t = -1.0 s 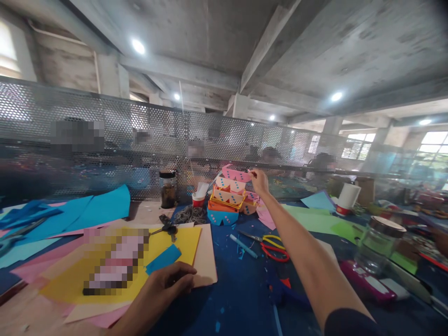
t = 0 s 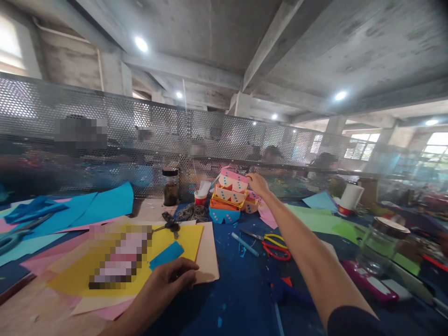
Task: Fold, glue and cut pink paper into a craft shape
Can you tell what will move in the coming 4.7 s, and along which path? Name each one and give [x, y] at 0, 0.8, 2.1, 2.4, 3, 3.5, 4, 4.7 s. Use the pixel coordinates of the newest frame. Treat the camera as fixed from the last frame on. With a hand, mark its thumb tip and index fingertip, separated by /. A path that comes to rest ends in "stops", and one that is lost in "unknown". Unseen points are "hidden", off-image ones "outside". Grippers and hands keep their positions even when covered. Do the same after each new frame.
blue hot glue gun: [286, 289] [282, 286] [285, 243] [285, 245] stops
left hand: [197, 269]/[197, 272] [199, 271]/[198, 267] [197, 284]/[193, 257] [190, 274]/[190, 262] [186, 260]/[182, 264] [179, 253]/[183, 251] [169, 252]/[181, 253] [192, 270]/[192, 266]
right hand: [244, 178]/[246, 174] [296, 287]/[292, 279] [291, 249]/[290, 240] [291, 249]/[291, 242] [224, 261]/[220, 256] [210, 271]/[209, 269] [209, 282]/[211, 269] [208, 260]/[209, 262]

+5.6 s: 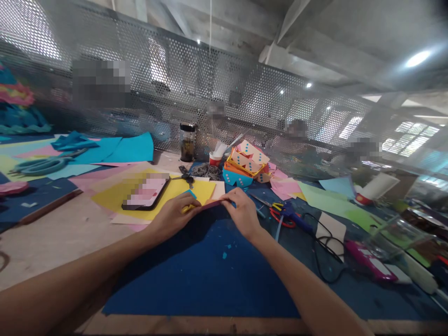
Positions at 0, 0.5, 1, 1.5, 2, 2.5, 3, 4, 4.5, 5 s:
pink paper sheet: hidden hidden hidden [210, 205] [209, 203] [207, 208] [209, 202] [207, 204] [206, 214] [206, 213]
left hand: [203, 207]/[201, 210] [202, 204]/[200, 207] [201, 202]/[200, 208] [202, 205]/[200, 208] [203, 205]/[201, 210] [201, 205]/[200, 209] [197, 203]/[201, 201] [188, 212]/[207, 190] [189, 213]/[203, 212] [190, 212]/[202, 210]
right hand: [223, 200]/[219, 201] [222, 201]/[222, 203] [222, 201]/[222, 201] [223, 200]/[221, 201] [223, 201]/[217, 196] [221, 204]/[216, 200] [223, 205]/[218, 205] [219, 213]/[212, 214] stops

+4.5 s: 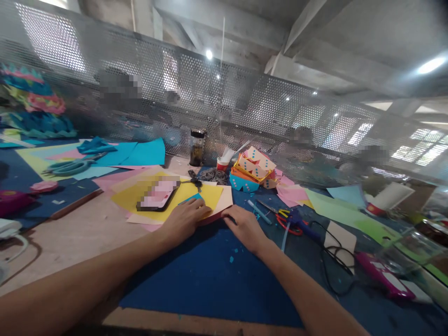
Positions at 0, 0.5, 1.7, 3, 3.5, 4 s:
pink paper sheet: [214, 217] [214, 217] [224, 224] [251, 212] [255, 232] [245, 230]
left hand: [197, 216]/[210, 215] [198, 214]/[209, 213] [201, 210]/[208, 210] [223, 227]/[230, 213] [216, 227]/[220, 230] [217, 222]/[216, 226]
right hand: [225, 217]/[220, 219] [225, 218]/[220, 219] [261, 248]/[250, 245] [312, 179]/[312, 174] [285, 163]/[277, 163] [286, 176]/[275, 174]

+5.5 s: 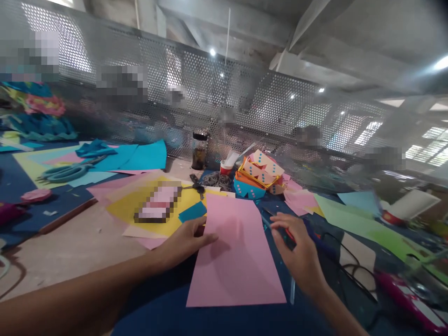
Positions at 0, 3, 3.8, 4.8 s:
pink paper sheet: [234, 250] [231, 240] [237, 249] [236, 250]
left hand: [221, 235]/[219, 232] [218, 241]/[215, 246] [221, 240]/[217, 233] [221, 237]/[218, 223]
right hand: [276, 230]/[273, 230] [257, 260]/[255, 266] [268, 245]/[265, 248] [277, 231]/[270, 231]

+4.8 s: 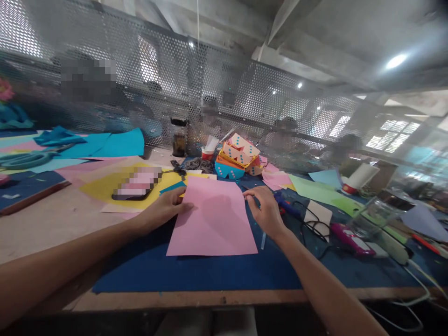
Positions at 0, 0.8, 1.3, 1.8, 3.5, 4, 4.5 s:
blue hot glue gun: [286, 204] [286, 204] [286, 204] [286, 204] [281, 200] [294, 203] [296, 207]
pink paper sheet: [214, 215] [206, 213] [204, 216] [200, 250] [193, 237] [195, 239] [192, 241]
left hand: [199, 204]/[197, 196] [198, 201]/[199, 191] [194, 197]/[189, 182] [175, 213]/[176, 213] [174, 278]/[172, 285] [179, 277]/[169, 285] [190, 252]/[185, 256]
right hand: [249, 196]/[244, 197] [219, 239]/[222, 217] [231, 250]/[221, 250] [249, 281]/[234, 275] [288, 209]/[291, 202] [298, 208]/[297, 204] [261, 284]/[258, 269]

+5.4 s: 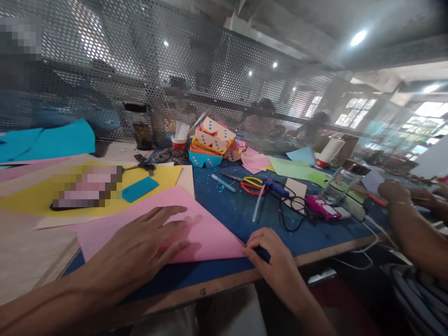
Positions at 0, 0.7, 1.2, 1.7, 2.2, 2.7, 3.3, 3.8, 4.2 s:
pink paper sheet: [165, 229] [155, 227] [156, 225] [156, 224] [156, 224] [157, 222] [159, 223] [157, 224] [156, 224]
left hand: [184, 241]/[193, 223] [200, 281]/[219, 240] [199, 291]/[212, 231] [195, 296]/[210, 235] [195, 297]/[210, 234] [196, 292]/[212, 233] [201, 288]/[213, 235] [199, 291]/[214, 235] [198, 293]/[214, 235]
right hand: [245, 248]/[248, 255] [247, 250]/[249, 255] [247, 247]/[250, 253] [248, 245]/[252, 253] [250, 245]/[253, 254] stops

